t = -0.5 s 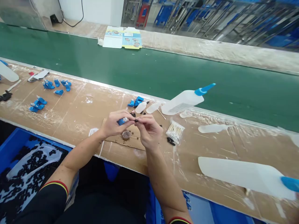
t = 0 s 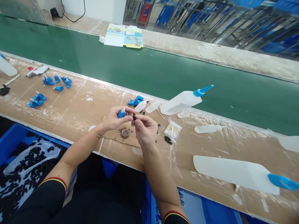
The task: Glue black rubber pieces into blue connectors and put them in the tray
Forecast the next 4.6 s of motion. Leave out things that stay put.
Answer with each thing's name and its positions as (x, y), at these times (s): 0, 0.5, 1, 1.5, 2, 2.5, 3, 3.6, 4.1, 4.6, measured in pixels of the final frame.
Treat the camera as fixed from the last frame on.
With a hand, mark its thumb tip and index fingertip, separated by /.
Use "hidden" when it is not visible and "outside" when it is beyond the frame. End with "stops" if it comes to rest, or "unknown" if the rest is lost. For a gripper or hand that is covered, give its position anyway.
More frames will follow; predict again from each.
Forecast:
blue plastic connector: (122, 114) (121, 116) (120, 118) (122, 113) (114, 108) (117, 104) (125, 112) (131, 116) (130, 116) (143, 190)
black rubber piece: (135, 118) (132, 119) (135, 122) (133, 115) (130, 132) (127, 133) (130, 111) (136, 114) (133, 114) hidden
left hand: (135, 118)/(134, 115) (134, 121)/(133, 118) (131, 125)/(133, 120) (134, 116)/(132, 115) (121, 99)/(116, 101) (117, 102)/(115, 101) (128, 106)/(124, 112) (132, 118)/(130, 117) (133, 119)/(129, 117) (131, 189)/(144, 193)
right hand: (135, 120)/(136, 118) (133, 123)/(134, 122) (131, 123)/(135, 121) (132, 120)/(132, 118) (134, 132)/(132, 133) (131, 135)/(128, 135) (130, 115)/(129, 112) (136, 118)/(136, 111) (139, 118)/(136, 114) (158, 197)/(149, 188)

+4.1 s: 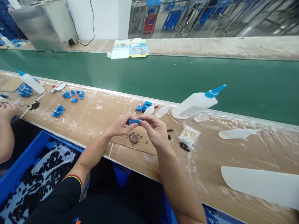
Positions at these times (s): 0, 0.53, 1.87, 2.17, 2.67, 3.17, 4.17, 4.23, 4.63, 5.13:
blue plastic connector: (135, 121) (154, 198) hidden hidden hidden hidden hidden hidden hidden hidden
blue plastic connector: (81, 96) (81, 96) (81, 96) (79, 99) (91, 98) (121, 110) (116, 108) (117, 108) (115, 106) (114, 111)
black rubber piece: hidden hidden hidden hidden hidden (156, 139) (147, 141) (148, 142) (148, 140) (155, 136)
left hand: (138, 124)/(134, 122) (142, 197)/(154, 200) (95, 139)/(98, 137) (81, 101)/(78, 101) (94, 95)/(92, 95) (119, 108)/(122, 102) (121, 109)/(121, 106) (121, 109)/(121, 106) (119, 108)/(119, 105) (115, 115)/(114, 113)
right hand: (142, 122)/(140, 119) (170, 207)/(161, 197) (159, 200)/(160, 207) (151, 162)/(149, 167) (171, 139)/(168, 139) (157, 138)/(155, 137) (149, 140)/(147, 142) (150, 140)/(148, 142) (152, 141)/(149, 142) (158, 139)/(156, 139)

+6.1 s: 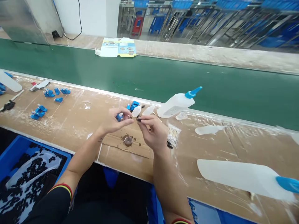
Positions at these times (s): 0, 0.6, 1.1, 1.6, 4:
blue plastic connector: (120, 117) (121, 121) (122, 112) (121, 112) (109, 186)
black rubber piece: (139, 120) (133, 123) (135, 139) (130, 139) (113, 179)
left hand: (135, 120)/(131, 116) (133, 122)/(130, 123) (123, 117)/(122, 106) (121, 106)/(123, 108) (116, 198)/(106, 188)
right hand: (140, 122)/(141, 123) (135, 125)/(131, 124) (138, 141)/(135, 141) (134, 141)/(132, 141) unknown

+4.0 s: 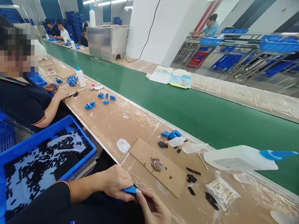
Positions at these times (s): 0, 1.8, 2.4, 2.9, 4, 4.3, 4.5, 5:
blue plastic connector: (114, 98) (114, 98) (114, 98) (128, 108) (149, 137) (150, 138) (151, 139) (157, 129)
black rubber piece: hidden hidden hidden (205, 188) (165, 141) (164, 141) (165, 145) (169, 161)
left hand: (135, 205)/(126, 190) (129, 189)/(132, 192) (108, 105)/(110, 102) (132, 110)/(133, 104) (165, 143)/(162, 141) (165, 144)/(164, 142) (166, 145)/(163, 143) (161, 131)/(162, 127)

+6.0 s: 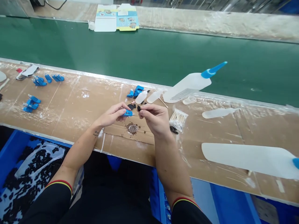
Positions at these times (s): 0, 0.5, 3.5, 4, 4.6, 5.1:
black rubber piece: (139, 108) (129, 113) hidden hidden hidden hidden
blue plastic connector: (61, 78) (61, 78) (61, 78) (61, 84) (76, 81) (113, 107)
right hand: (138, 112)/(139, 109) (130, 118)/(126, 119) (203, 192)/(203, 193) unknown

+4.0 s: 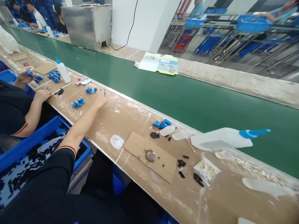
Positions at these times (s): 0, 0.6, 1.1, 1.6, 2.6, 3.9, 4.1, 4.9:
blue plastic connector: (105, 93) (123, 97) (145, 126) (143, 131) (146, 124) (161, 135) (161, 136) (164, 141)
black rubber piece: hidden hidden (186, 166) (156, 135) (165, 150) (168, 136) (164, 136) (165, 141)
left hand: (104, 96)/(105, 94) (119, 94)/(118, 94) (156, 129)/(151, 126) (155, 136)/(156, 134) (147, 127)/(146, 120) (161, 135)/(160, 134) (161, 136)/(161, 135) (161, 146)/(164, 143)

